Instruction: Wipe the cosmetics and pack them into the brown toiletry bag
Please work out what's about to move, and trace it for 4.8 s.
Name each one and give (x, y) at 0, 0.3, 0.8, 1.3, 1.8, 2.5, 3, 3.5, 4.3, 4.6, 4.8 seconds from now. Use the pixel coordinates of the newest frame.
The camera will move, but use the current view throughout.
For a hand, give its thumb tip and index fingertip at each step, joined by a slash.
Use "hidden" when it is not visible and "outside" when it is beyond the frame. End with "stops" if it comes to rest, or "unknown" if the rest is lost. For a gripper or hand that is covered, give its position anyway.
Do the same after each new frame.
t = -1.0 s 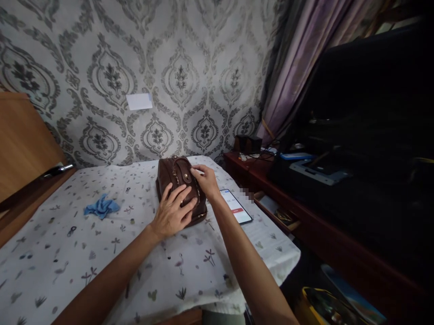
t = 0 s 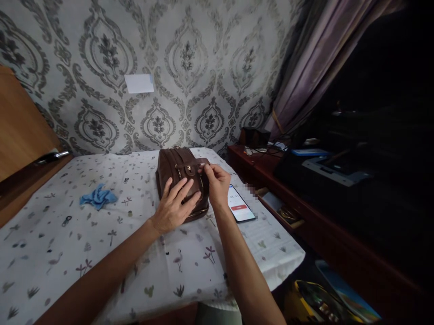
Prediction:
left hand: (191, 203)/(199, 194) (190, 202)/(199, 198) (191, 203)/(199, 197) (191, 203)/(199, 198) (192, 203)/(199, 198) (187, 194)/(192, 186) (178, 164)/(179, 153) (175, 161)/(176, 164) (181, 167)/(179, 172) (179, 180)/(178, 172) (175, 182)/(179, 172)
right hand: (205, 164)/(200, 171) (206, 164)/(202, 173) (205, 166)/(204, 178) (205, 169)/(203, 180) (206, 171)/(203, 181) (195, 185)/(200, 170) (183, 192)/(200, 170) stops

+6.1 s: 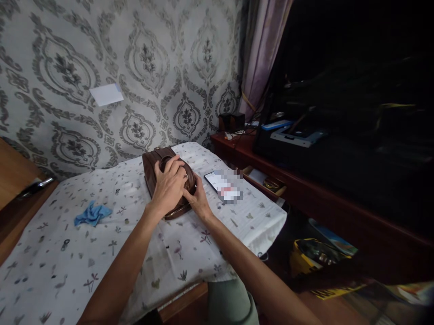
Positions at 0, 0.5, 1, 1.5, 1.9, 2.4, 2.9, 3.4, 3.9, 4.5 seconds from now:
left hand: (183, 176)/(188, 179) (170, 166)/(174, 159) (164, 173)/(159, 172) (163, 181)/(160, 172) (163, 181)/(160, 171) (160, 168)/(160, 170) (163, 175)/(160, 177) (179, 176)/(189, 160) (184, 175)/(182, 176) (186, 188)/(187, 194)
right hand: (180, 187)/(190, 172) (179, 187)/(189, 170) (172, 193)/(194, 171) (172, 193)/(193, 171) (171, 192)/(192, 172) (170, 192)/(191, 173) (170, 193)/(192, 173) (185, 186)/(191, 172) stops

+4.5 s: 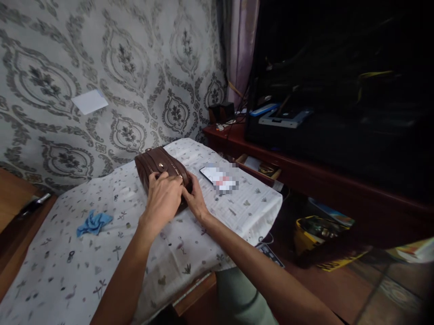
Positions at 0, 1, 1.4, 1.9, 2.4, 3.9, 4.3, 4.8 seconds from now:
left hand: (180, 185)/(181, 191) (149, 174)/(152, 180) (155, 182)/(154, 190) (172, 185)/(179, 177) (180, 176)/(180, 183) (187, 186)/(185, 192) (157, 178)/(156, 183) (159, 183)/(156, 192)
right hand: (179, 185)/(185, 171) (168, 193)/(185, 170) (168, 193)/(184, 171) (175, 189)/(183, 171) (175, 189)/(184, 171) (175, 191)/(184, 171) (171, 192)/(183, 170) (169, 194)/(183, 171)

